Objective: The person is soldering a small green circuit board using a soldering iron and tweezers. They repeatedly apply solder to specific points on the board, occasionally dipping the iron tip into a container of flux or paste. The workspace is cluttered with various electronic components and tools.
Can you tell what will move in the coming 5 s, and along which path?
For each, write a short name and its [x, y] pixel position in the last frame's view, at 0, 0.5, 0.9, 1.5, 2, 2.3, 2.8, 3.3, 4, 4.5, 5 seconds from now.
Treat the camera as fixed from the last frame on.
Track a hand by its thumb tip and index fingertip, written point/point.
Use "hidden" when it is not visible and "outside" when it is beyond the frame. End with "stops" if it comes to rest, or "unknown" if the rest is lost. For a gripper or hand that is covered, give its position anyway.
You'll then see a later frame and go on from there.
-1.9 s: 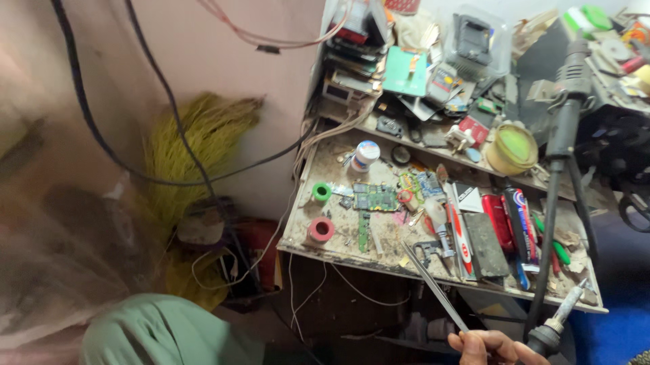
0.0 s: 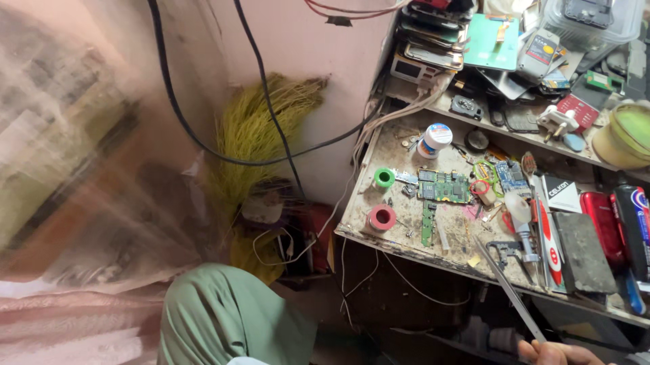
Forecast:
blue-handled soldering iron: hidden hidden outside outside [483, 229] [536, 217] [538, 237] [459, 280] stops
metal tweezers: hidden [513, 300] [514, 300] [452, 325] [322, 215] [334, 216] [349, 216] [363, 231] stops

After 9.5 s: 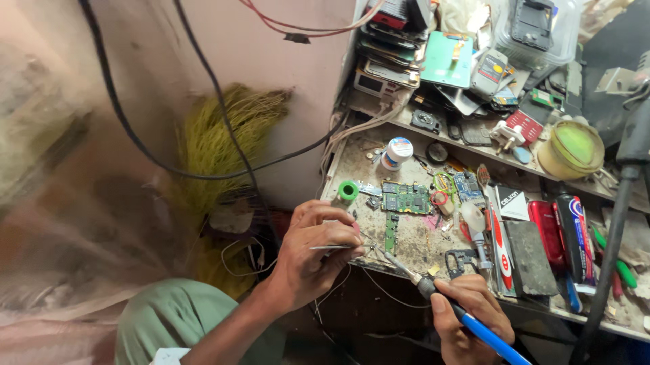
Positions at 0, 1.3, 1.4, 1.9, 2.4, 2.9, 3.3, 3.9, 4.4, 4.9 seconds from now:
blue-handled soldering iron: [427, 287] [429, 286] [428, 284] [435, 285] [457, 274] [507, 332] [532, 362] [533, 364] outside outside
metal tweezers: [335, 247] [338, 248] [338, 248] [334, 245] [335, 211] [494, 110] [600, 149] hidden hidden hidden
round yellow-green jar lid: [576, 144] [576, 144] [576, 144] [576, 144] [576, 144] [576, 144] [595, 147] [537, 109] [543, 106] [552, 103]
left hand: [360, 249]/[356, 244] [363, 253]/[357, 248] [362, 253]/[357, 247] [360, 251]/[355, 245] [371, 222]/[368, 208] [502, 140]/[498, 136] [577, 140]/[579, 139] [521, 79]/[509, 89] [560, 107]/[548, 100] [574, 111]/[559, 118]
right hand: [436, 295]/[443, 279] [434, 291]/[442, 277] [436, 290]/[442, 278] [444, 292]/[449, 278] [468, 287]/[474, 272] [516, 348]/[522, 336] outside/[551, 364] outside outside outside

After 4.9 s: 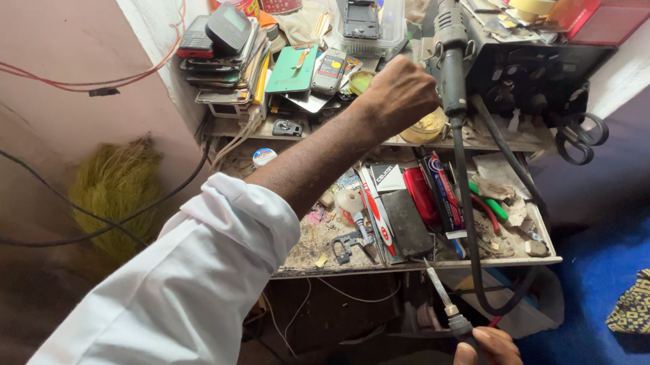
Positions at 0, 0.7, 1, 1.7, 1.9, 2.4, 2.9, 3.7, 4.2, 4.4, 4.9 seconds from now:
blue-handled soldering iron: [460, 325] [456, 326] [457, 325] [409, 306] [366, 297] [354, 294] [326, 284] [315, 275] stops
metal tweezers: hidden [420, 118] [419, 113] [307, 203] [264, 237] [267, 239] [265, 238] [264, 242] [263, 242] [262, 241] [257, 240]
left hand: [412, 87]/[401, 96] [410, 100]/[396, 103] [421, 97]/[399, 107] [241, 222]/[246, 217] [247, 257]/[249, 236] [250, 266]/[251, 244] [247, 265]/[248, 248] [248, 269]/[251, 243] [248, 270]/[249, 243] [245, 271]/[248, 244] [236, 273]/[243, 242]
right hand: [465, 336]/[483, 335] [461, 337]/[479, 332] [461, 339]/[479, 335] [411, 323]/[426, 304] [368, 315]/[383, 291] [351, 316]/[368, 290] [323, 299]/[333, 281] [317, 287]/[321, 269] [314, 286]/[319, 268] [315, 285]/[319, 268] [317, 285]/[323, 266]

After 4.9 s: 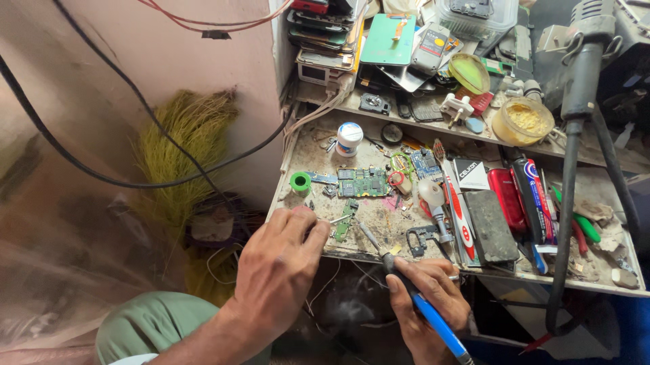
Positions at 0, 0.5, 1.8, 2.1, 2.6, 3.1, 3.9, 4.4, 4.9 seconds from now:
blue-handled soldering iron: [391, 265] [394, 267] [378, 274] [378, 273] [382, 275] [379, 273] [384, 272] [437, 287] [446, 292]
metal tweezers: [337, 220] [329, 233] [320, 237] [320, 237] [320, 237] [319, 238] [346, 207] [367, 184] [373, 160]
left hand: [312, 251]/[322, 220] [299, 260]/[315, 231] [296, 269]/[308, 238] [296, 270]/[307, 237] [297, 269]/[308, 237] [301, 263]/[307, 237] [298, 253]/[300, 231] [347, 190]/[356, 169] [345, 157]/[351, 156]
right hand: [389, 276]/[401, 258] [395, 279]/[406, 262] [381, 288]/[388, 269] [381, 286]/[390, 267] [386, 287]/[393, 268] [383, 285]/[391, 267] [388, 286]/[397, 266] [442, 301]/[453, 284] [453, 309]/[464, 293]

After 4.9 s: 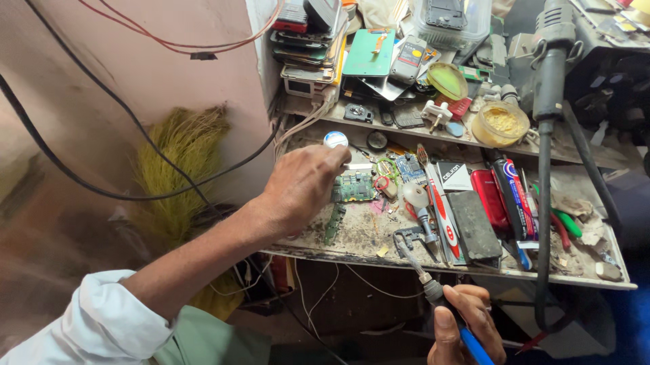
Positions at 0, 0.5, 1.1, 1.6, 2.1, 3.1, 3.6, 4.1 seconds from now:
blue-handled soldering iron: [434, 291] [431, 293] [484, 316] [484, 313] [483, 316] [436, 289] [408, 268] [493, 310]
metal tweezers: [357, 166] hidden hidden hidden hidden [374, 175] stops
left hand: [333, 165]/[339, 164] [326, 167]/[335, 164] [500, 122]/[487, 115] [485, 126]/[468, 122] [455, 122]/[441, 124] [311, 186]/[318, 163] [296, 244]/[297, 226] [418, 210]/[406, 208]
right hand: [440, 308]/[450, 291] [440, 307]/[448, 290] [498, 337]/[502, 321] [499, 334]/[500, 321] [497, 341]/[501, 320] [447, 306]/[452, 285] [420, 280]/[419, 265] [510, 327]/[503, 322]

